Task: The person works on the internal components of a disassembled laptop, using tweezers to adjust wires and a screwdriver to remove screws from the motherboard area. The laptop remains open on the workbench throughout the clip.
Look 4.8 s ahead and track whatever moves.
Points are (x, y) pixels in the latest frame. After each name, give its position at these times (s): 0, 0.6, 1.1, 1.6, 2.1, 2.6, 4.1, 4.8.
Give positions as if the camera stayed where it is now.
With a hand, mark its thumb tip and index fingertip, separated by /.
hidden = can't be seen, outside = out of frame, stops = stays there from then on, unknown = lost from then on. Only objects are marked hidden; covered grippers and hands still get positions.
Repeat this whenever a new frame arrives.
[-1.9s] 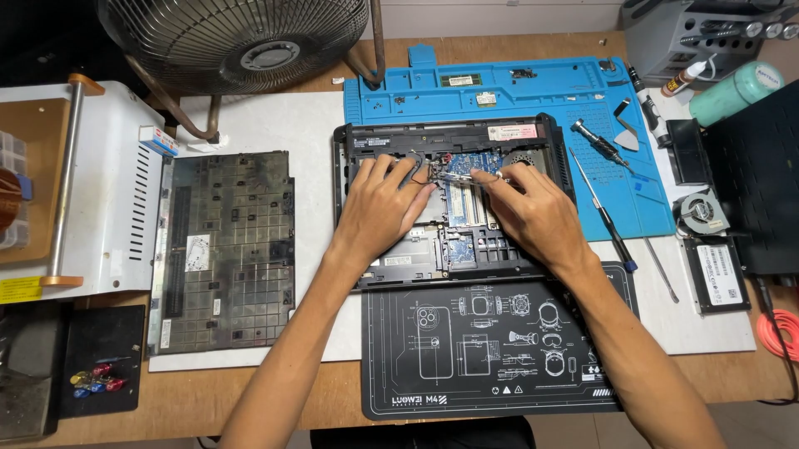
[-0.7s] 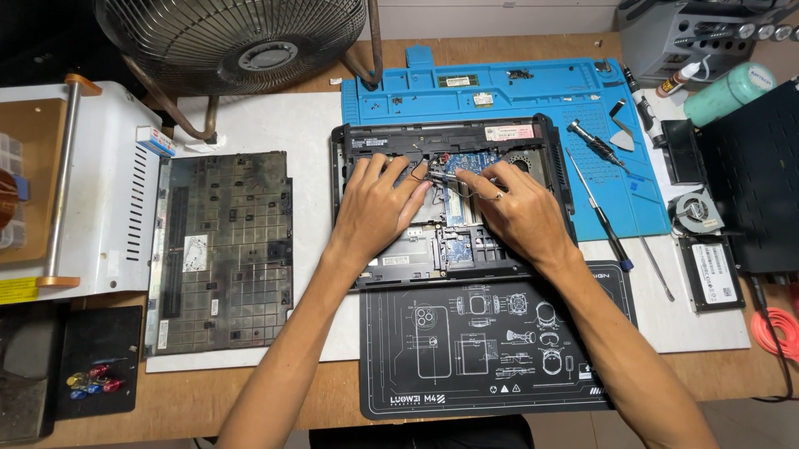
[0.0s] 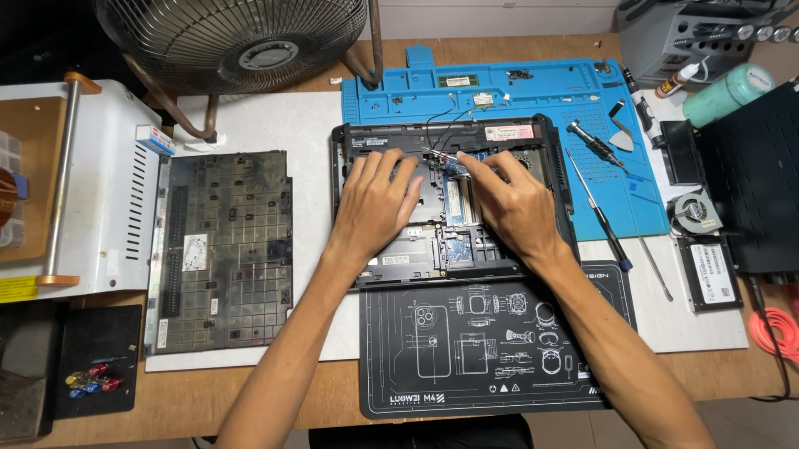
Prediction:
metal tweezers: (454, 160) (452, 168) (459, 183) (463, 186) (466, 183) (475, 178) (488, 160) (449, 137)
thin black antenna wires: (439, 128) (432, 157) (429, 154) (405, 129) (391, 136) stops
left hand: (420, 179)/(414, 160) (423, 188)/(426, 174) (423, 186)/(430, 164) (421, 183)/(430, 154) stops
right hand: (481, 178)/(462, 162) (471, 187)/(458, 174) (475, 194)/(468, 184) (475, 194)/(466, 185) (476, 196)/(470, 184) (481, 189)/(473, 179) (488, 172)/(488, 167) (450, 164)/(456, 156)

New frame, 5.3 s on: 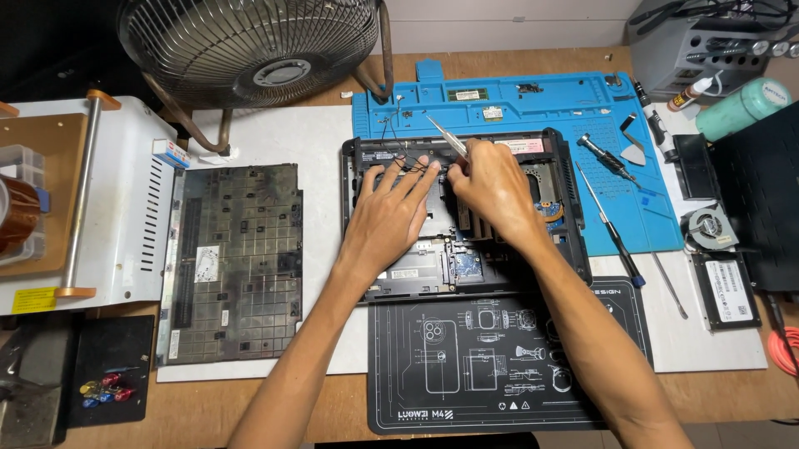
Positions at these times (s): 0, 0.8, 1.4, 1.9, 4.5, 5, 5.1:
metal tweezers: (454, 142) (453, 144) (457, 138) (472, 124) hidden (549, 123) (526, 125)
right hand: (454, 172)/(462, 179) (458, 177)/(461, 180) (455, 172)/(460, 177) (467, 155)/(472, 159) unknown

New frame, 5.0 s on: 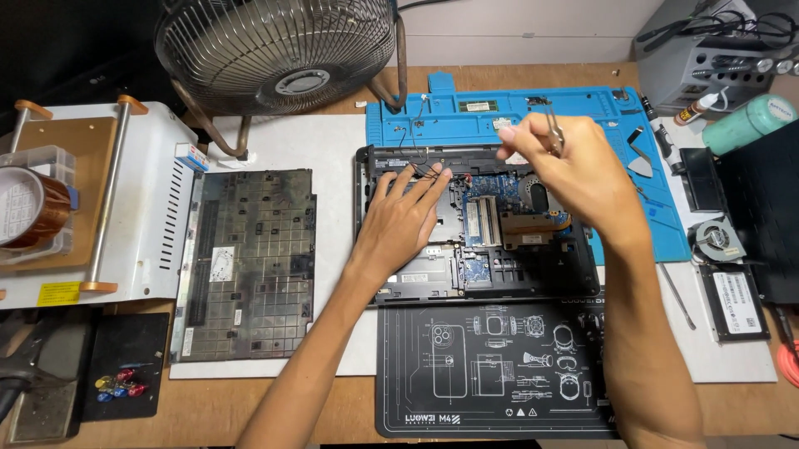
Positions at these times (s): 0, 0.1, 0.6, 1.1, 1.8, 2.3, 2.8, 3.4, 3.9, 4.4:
metal tweezers: (556, 133) (533, 135) (483, 159) (480, 160) (489, 153) (479, 157) (456, 167) (478, 154) (465, 164) (460, 166)
thin black antenna wires: (408, 155) (410, 154) (409, 155) (410, 155) (413, 149) (426, 136) (431, 134) (480, 130) (474, 132) (455, 133)
right hand: (504, 130)/(503, 166) (497, 145)/(499, 160) (469, 185)/(472, 188) (470, 188)/(473, 188) (475, 170)/(478, 174) (465, 184)/(466, 171) (451, 192)/(456, 185) (454, 173)/(466, 175) (470, 185)/(471, 176) (479, 170)/(462, 164)

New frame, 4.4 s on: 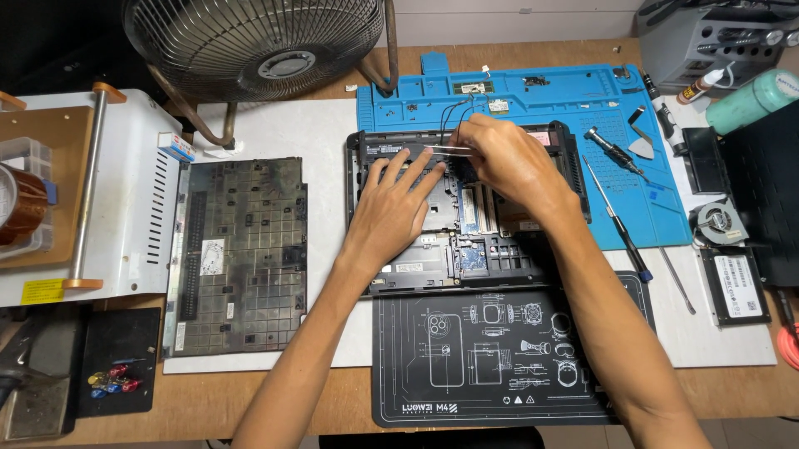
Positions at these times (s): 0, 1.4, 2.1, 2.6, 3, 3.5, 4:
metal tweezers: (457, 151) (462, 151) (474, 162) (481, 171) (501, 200) (515, 118) (606, 98)
thin black antenna wires: (451, 116) (455, 119) (478, 137) (477, 147) (489, 151) stops
right hand: (476, 154)/(459, 148) (473, 170)/(464, 155) (481, 183)/(485, 154) (476, 188)/(490, 179) (479, 221)/(503, 218) (521, 133)/(521, 145) (621, 110)/(609, 113)

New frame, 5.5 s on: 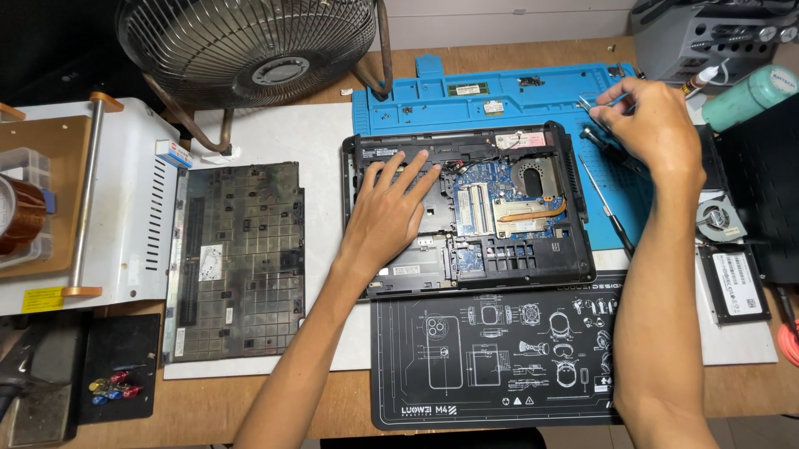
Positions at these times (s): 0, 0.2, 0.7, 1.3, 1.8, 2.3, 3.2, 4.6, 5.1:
metal tweezers: (594, 112) (592, 111) hidden hidden hidden hidden (616, 138) stops
right hand: (598, 112)/(601, 109) (594, 108)/(597, 106) (572, 108)/(575, 115) (543, 123)/(541, 130) (531, 127)/(530, 134) (529, 130)/(526, 137) (481, 164)/(475, 155) (450, 181)/(437, 156) (458, 171)/(438, 145)

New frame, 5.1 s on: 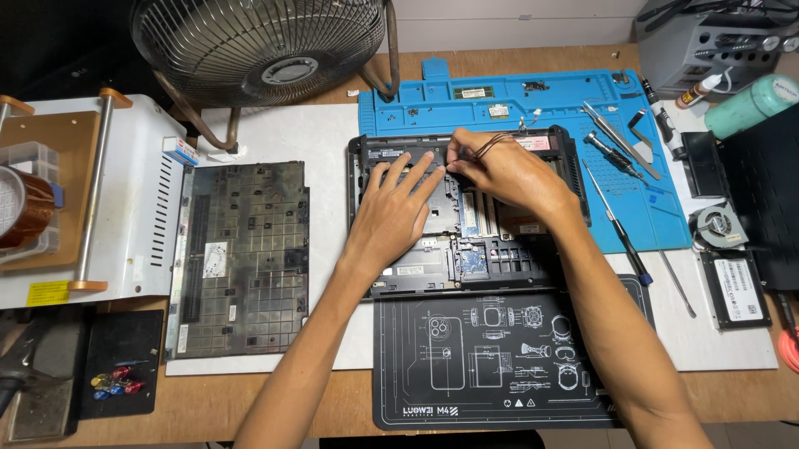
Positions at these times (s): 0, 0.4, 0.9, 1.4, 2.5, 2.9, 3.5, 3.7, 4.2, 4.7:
right hand: (463, 172)/(443, 146) (458, 169)/(446, 154) (461, 168)/(443, 144) (462, 171)/(444, 147) (461, 167)/(448, 151) stops

